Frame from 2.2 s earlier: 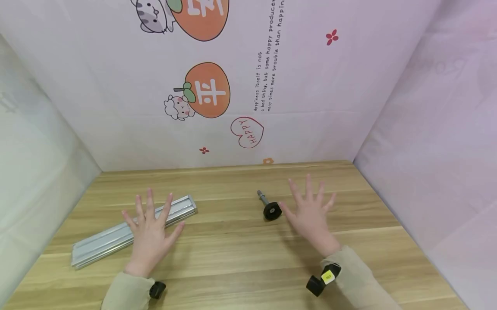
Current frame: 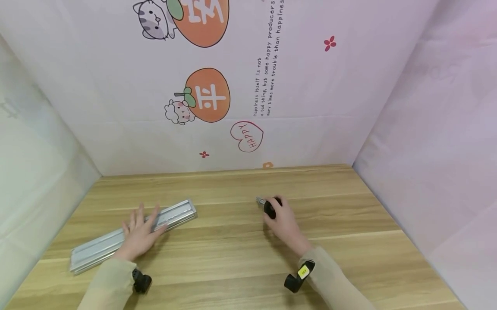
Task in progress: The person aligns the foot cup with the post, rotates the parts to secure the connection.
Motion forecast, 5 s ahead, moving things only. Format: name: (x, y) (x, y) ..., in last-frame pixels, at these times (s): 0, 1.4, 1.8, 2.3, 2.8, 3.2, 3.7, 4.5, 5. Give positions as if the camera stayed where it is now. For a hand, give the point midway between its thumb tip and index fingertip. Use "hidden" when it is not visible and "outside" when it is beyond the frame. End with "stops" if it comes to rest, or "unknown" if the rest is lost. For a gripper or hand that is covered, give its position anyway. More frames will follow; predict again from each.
silver aluminum post: (134, 235) (133, 237) (138, 234) (176, 216) (208, 204) (221, 205) (233, 206) (241, 206) (241, 206)
black foot cup with threaded bolt: (269, 206) (277, 214) (275, 213) (279, 211) (286, 203) (286, 199) (287, 196) (294, 157) (280, 121)
left hand: (167, 215) (169, 227) (170, 224) (188, 213) (217, 201) (228, 199) (240, 199) (245, 212) (243, 217)
right hand: (269, 207) (289, 199) (289, 199) (293, 197) (302, 190) (303, 185) (304, 182) (311, 137) (298, 93)

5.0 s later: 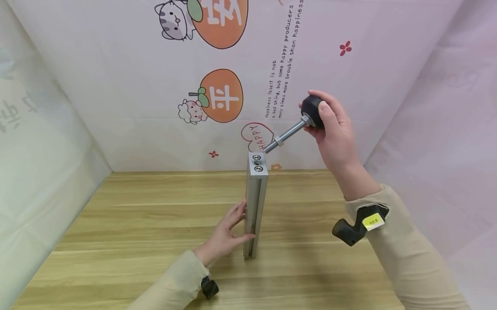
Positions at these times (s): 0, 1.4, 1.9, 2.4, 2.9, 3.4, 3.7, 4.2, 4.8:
black foot cup with threaded bolt: (300, 124) (261, 131) stops
right hand: (318, 97) (252, 117) (250, 119) (250, 119) (247, 113) (268, 107) (269, 104) (275, 109) (274, 114)

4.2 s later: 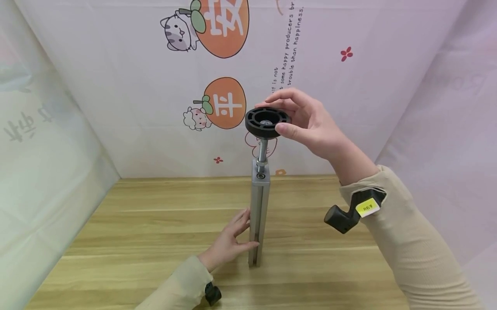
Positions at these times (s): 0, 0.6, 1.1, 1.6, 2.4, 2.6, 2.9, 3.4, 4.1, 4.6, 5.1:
right hand: (274, 115) (272, 120) (268, 123) (267, 114) (266, 124) (262, 126) (264, 124) (270, 120) (278, 110) (280, 113) (275, 118)

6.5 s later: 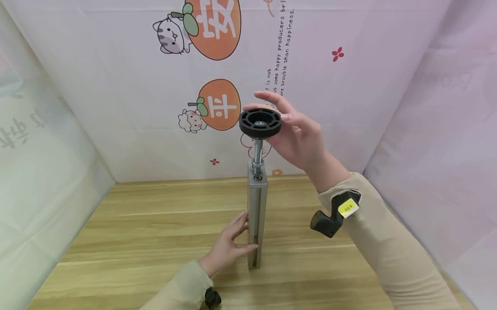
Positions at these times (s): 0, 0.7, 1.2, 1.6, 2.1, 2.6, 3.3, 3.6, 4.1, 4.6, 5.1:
right hand: (271, 106) (272, 112) (269, 115) (267, 118) (265, 120) (266, 116) (268, 109) (269, 113) (268, 111) (270, 112) (265, 113)

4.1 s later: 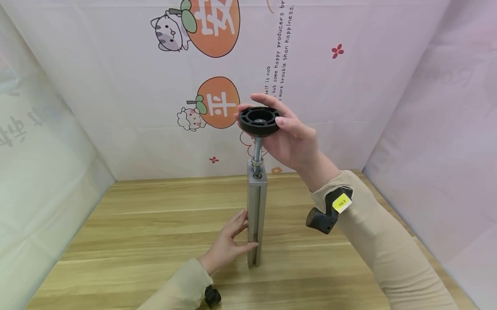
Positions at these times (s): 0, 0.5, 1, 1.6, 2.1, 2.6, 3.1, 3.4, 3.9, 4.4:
right hand: (268, 109) (270, 110) (266, 111) (264, 114) (259, 116) (259, 116) (264, 107) (264, 107) (259, 119) (255, 128)

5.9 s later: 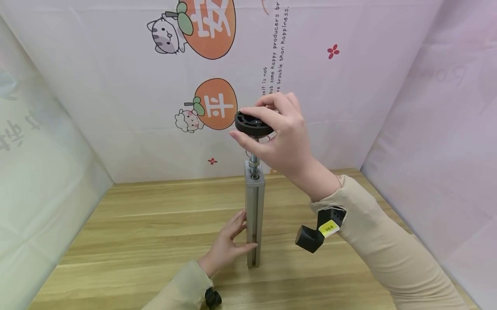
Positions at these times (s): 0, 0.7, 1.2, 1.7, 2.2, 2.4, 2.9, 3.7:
right hand: (241, 123) (257, 106) (260, 112) (262, 105) (259, 110) (255, 114) (253, 118) (261, 107)

